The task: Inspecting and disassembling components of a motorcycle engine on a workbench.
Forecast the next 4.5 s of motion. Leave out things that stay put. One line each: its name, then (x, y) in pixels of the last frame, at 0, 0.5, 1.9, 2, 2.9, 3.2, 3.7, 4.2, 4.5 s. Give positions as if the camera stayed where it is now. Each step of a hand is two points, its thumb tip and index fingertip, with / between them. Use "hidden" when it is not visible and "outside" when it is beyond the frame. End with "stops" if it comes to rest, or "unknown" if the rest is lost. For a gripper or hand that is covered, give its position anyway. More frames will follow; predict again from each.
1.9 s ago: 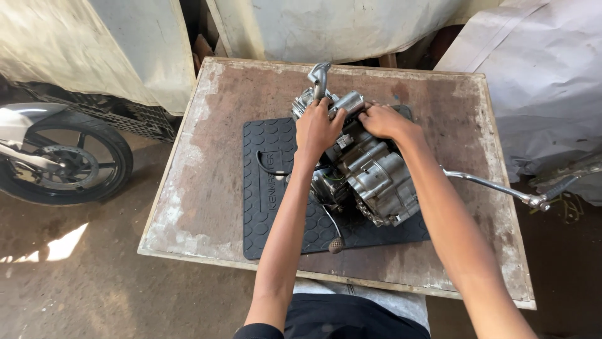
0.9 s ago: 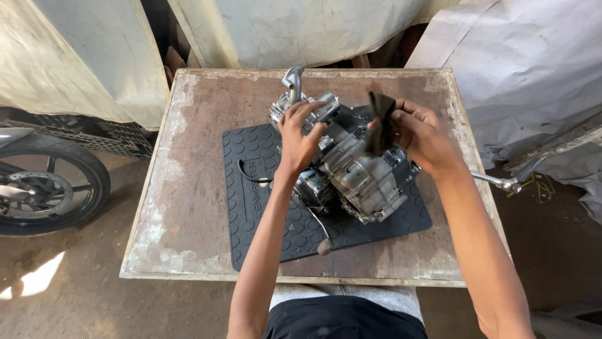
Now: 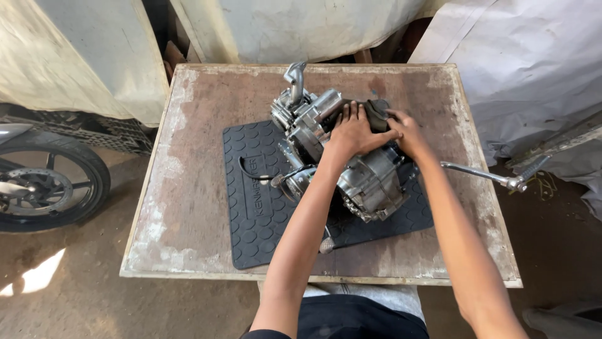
dark olive cleaning cloth: (371, 117) (367, 116) (376, 129) (375, 127) (380, 122) (395, 147) (386, 152) (383, 145) (375, 125)
left hand: (396, 132)/(360, 107) (394, 135)/(358, 116) (381, 143)/(383, 142) (382, 138)/(378, 141) (385, 129)/(378, 122) (410, 157)/(397, 148) (403, 180)/(391, 148) (385, 175)/(388, 139) (382, 144)/(383, 131)

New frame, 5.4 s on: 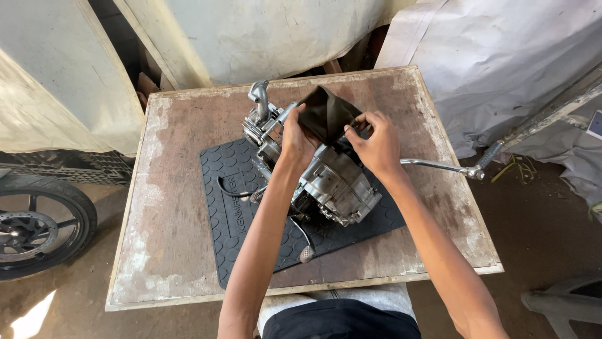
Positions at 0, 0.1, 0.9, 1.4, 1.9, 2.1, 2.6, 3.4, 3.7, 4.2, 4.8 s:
dark olive cleaning cloth: (328, 114) (327, 114) (344, 140) (347, 139) (318, 129) (317, 123) (317, 121) (311, 128) (311, 127) (330, 139) (317, 127)
left hand: (304, 103)/(315, 104) (302, 106)/(316, 105) (344, 136)/(341, 127) (324, 127)/(318, 124) (283, 113)/(278, 120) (283, 115)/(279, 124) (276, 116)/(277, 122) (274, 119)/(275, 124) (278, 120)/(275, 127) stops
right hand: (349, 125)/(356, 123) (346, 120)/(351, 118) (346, 121)/(348, 109) (357, 126)/(358, 114) (322, 135)/(319, 128) (317, 118)/(312, 118) (319, 125)/(321, 114) (314, 127)/(302, 120) (317, 127)/(310, 113) (326, 155)/(325, 138) (312, 118)/(326, 125)

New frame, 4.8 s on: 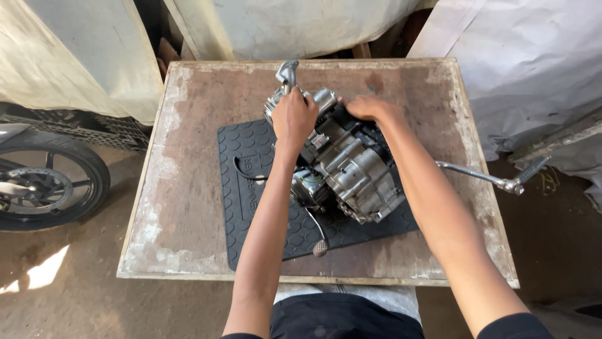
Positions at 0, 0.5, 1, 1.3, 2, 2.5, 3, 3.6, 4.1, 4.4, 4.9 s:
dark olive cleaning cloth: (343, 109) (343, 110) (363, 112) (346, 101) (346, 106) (364, 120) (342, 106) (348, 110) (346, 118) (341, 106) (346, 105)
right hand: (340, 99)/(352, 107) (347, 103)/(358, 109) (359, 130)/(361, 114) (342, 109)/(354, 108) (348, 102)/(349, 105) (376, 139)/(370, 142) (344, 102)/(349, 101) (358, 122)/(349, 113) (351, 119)/(346, 110) (335, 96)/(348, 99) (350, 96)/(358, 101)

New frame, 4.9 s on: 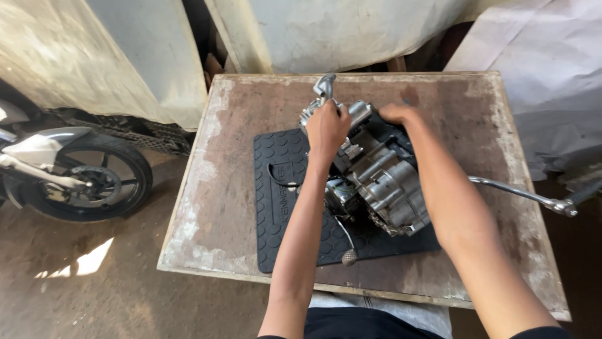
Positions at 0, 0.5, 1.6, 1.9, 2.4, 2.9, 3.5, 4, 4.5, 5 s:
dark olive cleaning cloth: (375, 116) (381, 115) (377, 122) (376, 123) (387, 119) (399, 123) (393, 138) (388, 120) (388, 123) (392, 137)
left hand: (343, 108)/(336, 118) (340, 105)/(334, 113) (339, 113)/(333, 120) (340, 110)/(337, 115) (350, 109)/(343, 115) (358, 111)/(352, 113) (360, 109)/(346, 119) (360, 104)/(336, 119) (357, 105)/(338, 119) (357, 109)/(335, 121)
right hand: (380, 107)/(388, 112) (380, 121)/(390, 114) (373, 117)/(386, 119) (369, 122)/(386, 122) (387, 123)/(398, 131) (396, 134)/(405, 138) (395, 154)/(400, 134) (382, 127)/(389, 127) (382, 126)/(387, 124) (392, 150)/(398, 135)

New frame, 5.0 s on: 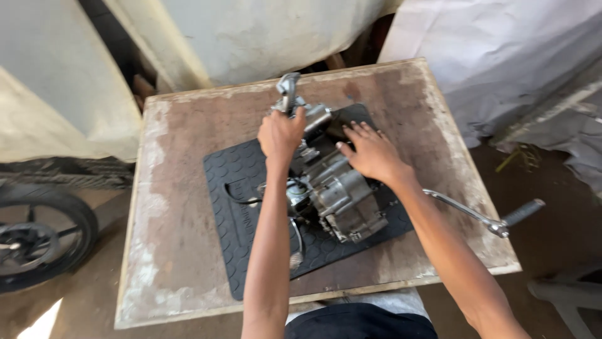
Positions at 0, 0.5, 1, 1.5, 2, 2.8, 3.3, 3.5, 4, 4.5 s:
dark olive cleaning cloth: (341, 132) (339, 123) (340, 123) (337, 119) (346, 127) (339, 119) (344, 125) (339, 118) (343, 125) (339, 126)
right hand: (343, 145)/(347, 129) (334, 128)/(340, 115) (338, 136)/(346, 109) (320, 130)/(341, 112) (339, 137)/(361, 105) (337, 123)/(348, 117) (344, 123)/(345, 121) (337, 118)/(342, 120) (347, 131)/(347, 117) (336, 134)/(342, 116)

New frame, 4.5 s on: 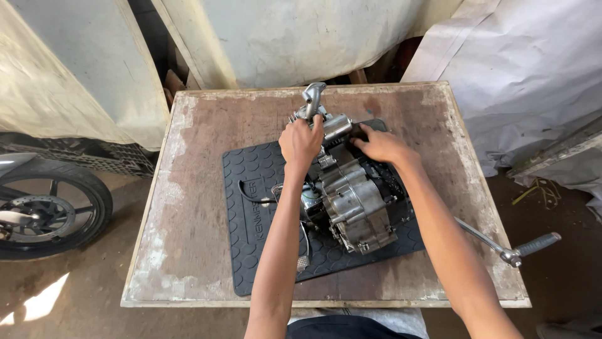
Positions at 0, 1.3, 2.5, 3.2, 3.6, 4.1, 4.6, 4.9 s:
dark olive cleaning cloth: (358, 135) (391, 136) (351, 141) (354, 129) (356, 127) (362, 124) (360, 129) (361, 132)
left hand: (315, 114)/(309, 137) (320, 112)/(309, 127) (321, 113)/(309, 129) (318, 113)/(309, 130) (322, 114)/(309, 130) (320, 114)/(311, 129) (328, 118)/(319, 122) (327, 117)/(322, 121)
right hand: (355, 142)/(362, 126) (378, 133)/(379, 124) (343, 160)/(351, 142) (356, 131)/(361, 135) (356, 126)/(367, 138) (359, 118)/(372, 129) (360, 124)/(370, 135) (366, 132)/(368, 142)

